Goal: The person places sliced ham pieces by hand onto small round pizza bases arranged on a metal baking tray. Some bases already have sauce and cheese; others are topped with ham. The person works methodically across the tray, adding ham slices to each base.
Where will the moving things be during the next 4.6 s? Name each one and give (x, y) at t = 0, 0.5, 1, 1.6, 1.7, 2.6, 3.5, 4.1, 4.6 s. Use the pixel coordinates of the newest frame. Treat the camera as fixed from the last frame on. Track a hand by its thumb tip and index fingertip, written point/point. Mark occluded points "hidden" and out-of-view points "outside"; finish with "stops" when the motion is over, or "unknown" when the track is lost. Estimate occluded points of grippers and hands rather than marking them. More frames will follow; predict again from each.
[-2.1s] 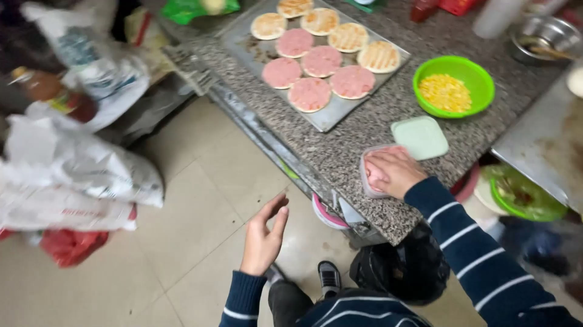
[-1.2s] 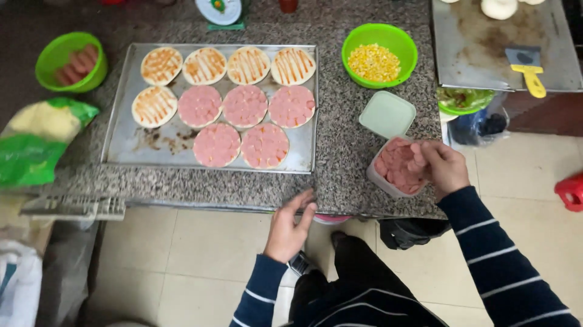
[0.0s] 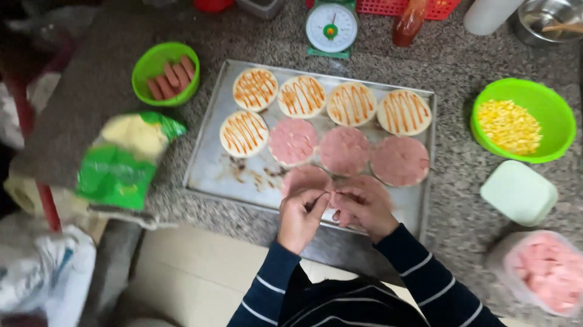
handful of pink ham slices: (344, 211) (280, 183) (270, 183) (262, 150) (264, 148) (270, 149) (271, 151) (266, 138) (268, 135)
round pink ham slice: hidden hidden (243, 164) (225, 118) (227, 111) (252, 115) (243, 105) stops
left hand: (327, 196)/(328, 197) (241, 152)/(250, 145) (239, 162)/(245, 162) (225, 113)/(225, 119) (225, 107)/(223, 112) (254, 112)/(245, 119) (244, 123)/(241, 125) (247, 119)/(245, 123) (245, 114)/(242, 116)
right hand: (335, 198)/(332, 193) (277, 165)/(277, 176) (268, 162)/(266, 177) (256, 141)/(258, 144) (260, 138)/(261, 142) (268, 138)/(268, 140) (269, 140)/(267, 142) (264, 129)/(266, 128) (272, 122)/(273, 121)

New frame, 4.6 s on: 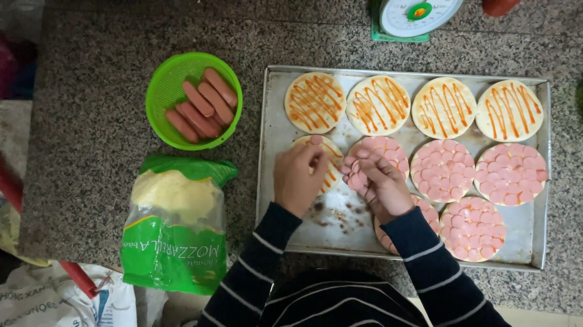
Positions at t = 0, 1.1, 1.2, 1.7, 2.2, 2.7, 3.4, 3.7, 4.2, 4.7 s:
handful of pink ham slices: (355, 174) (351, 188) (351, 188) (351, 184) (354, 183) (353, 185) (351, 193) (354, 191) (352, 192) (348, 197)
round pink ham slice: hidden hidden hidden (323, 170) (316, 162) stops
round pink ham slice: hidden hidden hidden hidden hidden hidden hidden (297, 171) (315, 175) (315, 175)
left hand: (328, 156)/(322, 159) (342, 174)/(339, 170) (341, 175)/(337, 174) (329, 169)/(323, 171) (317, 161)/(311, 164) (313, 160)/(304, 169) (347, 188)/(340, 186) (300, 170)/(295, 171) (317, 174)/(307, 176) (338, 188)/(337, 180)
right hand: (361, 159)/(356, 152) (352, 168)/(343, 166) (352, 168)/(343, 167) (349, 168)/(346, 166) (352, 175)/(352, 169) (351, 171)/(349, 169) (347, 173)/(342, 174) (353, 170)/(348, 178) (346, 183)/(347, 175) (345, 178)/(341, 175)

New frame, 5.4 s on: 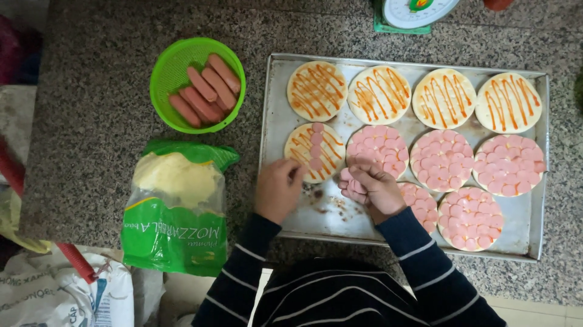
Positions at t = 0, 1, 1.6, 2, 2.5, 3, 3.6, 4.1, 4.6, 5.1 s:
handful of pink ham slices: (353, 183) (349, 182) (342, 179) (346, 167) (346, 169) (351, 163) (349, 171) (353, 168) (350, 166) (341, 167)
round pink ham slice: (302, 170) (313, 174) stops
round pink ham slice: hidden hidden (317, 160) (307, 132) stops
round pink ham slice: hidden hidden hidden hidden hidden hidden (287, 144) (296, 135) stops
left hand: (304, 168)/(301, 169) (313, 168)/(305, 173) (318, 159)/(312, 160) (314, 130)/(307, 133) (309, 126)/(295, 136) (339, 179)/(343, 164) (289, 140)/(286, 145) (297, 133)/(289, 141) (296, 133)/(288, 143) (325, 156)/(322, 154)
right hand: (349, 166)/(348, 167) (350, 165)/(345, 164) (338, 166)/(335, 160) (345, 154)/(344, 146) (345, 158)/(340, 150) (349, 150)/(345, 143) (350, 156)/(345, 151) (355, 148)/(342, 156) (350, 157)/(345, 150) (339, 157)/(342, 154)

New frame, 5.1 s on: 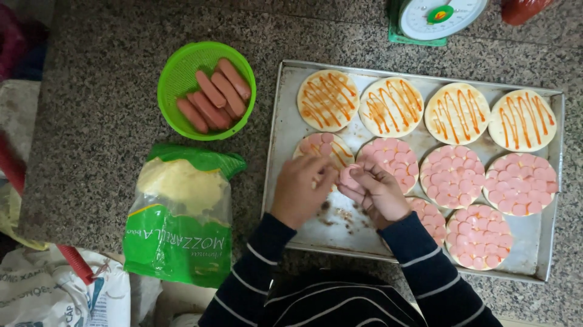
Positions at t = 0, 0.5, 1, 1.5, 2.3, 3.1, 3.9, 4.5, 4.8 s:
handful of pink ham slices: (351, 179) (350, 184) (350, 184) (348, 187) (352, 183) (352, 186) (344, 189) stops
left hand: (336, 170)/(333, 168) (343, 181)/(342, 175) (342, 184)/(340, 178) (341, 182)/(342, 175) (332, 177)/(327, 176) (301, 155)/(293, 159) (334, 183)/(333, 177) (295, 166)/(294, 167) (298, 167)/(291, 173)
right hand: (350, 170)/(351, 166) (350, 173)/(345, 167) (354, 169)/(344, 168) (346, 173)/(341, 171) (351, 167)/(347, 165) (355, 171)/(349, 171) (339, 181)/(336, 175) (341, 182)/(340, 177) (344, 183)/(342, 179)

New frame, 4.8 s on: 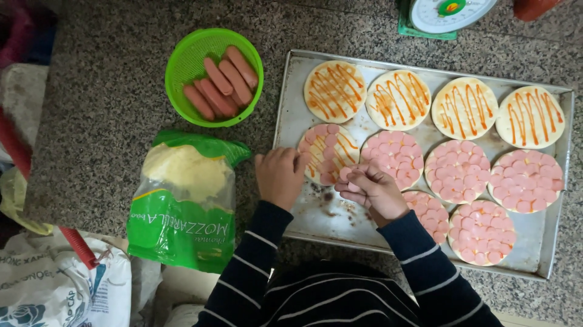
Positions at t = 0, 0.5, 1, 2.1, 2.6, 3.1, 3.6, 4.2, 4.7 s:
handful of pink ham slices: (350, 180) (344, 182) (351, 193) (341, 192) (355, 182) (352, 189) (351, 182) (349, 186) (359, 182)
left hand: (303, 158)/(296, 164) (324, 167)/(318, 168) (303, 163)/(299, 166) (332, 190)/(327, 190) (326, 179)/(319, 179) (316, 174)/(308, 179) (345, 182)/(338, 178) (344, 179)/(340, 178) (312, 146)/(308, 143)
right hand: (348, 176)/(346, 172) (342, 177)/(339, 171) (347, 179)/(342, 176) (335, 190)/(332, 183) (357, 177)/(349, 170) (349, 180)/(347, 176) (356, 173)/(349, 167) (352, 171)/(346, 173) (361, 164)/(356, 168)

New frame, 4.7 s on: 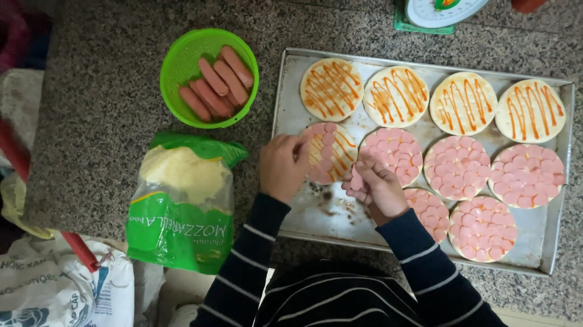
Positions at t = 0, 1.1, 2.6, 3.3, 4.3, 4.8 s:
handful of pink ham slices: (356, 181) (347, 178) (345, 186) (346, 186) (344, 181) (342, 179)
left hand: (308, 146)/(304, 143) (342, 170)/(335, 172) (333, 167)/(327, 167) (315, 162)/(305, 166) (336, 179)/(331, 176) (303, 158)/(299, 160)
right hand: (358, 163)/(353, 167) (345, 166)/(341, 161) (343, 174)/(338, 172) (345, 180)/(341, 171) (350, 171)/(341, 163) (344, 178)/(339, 163)

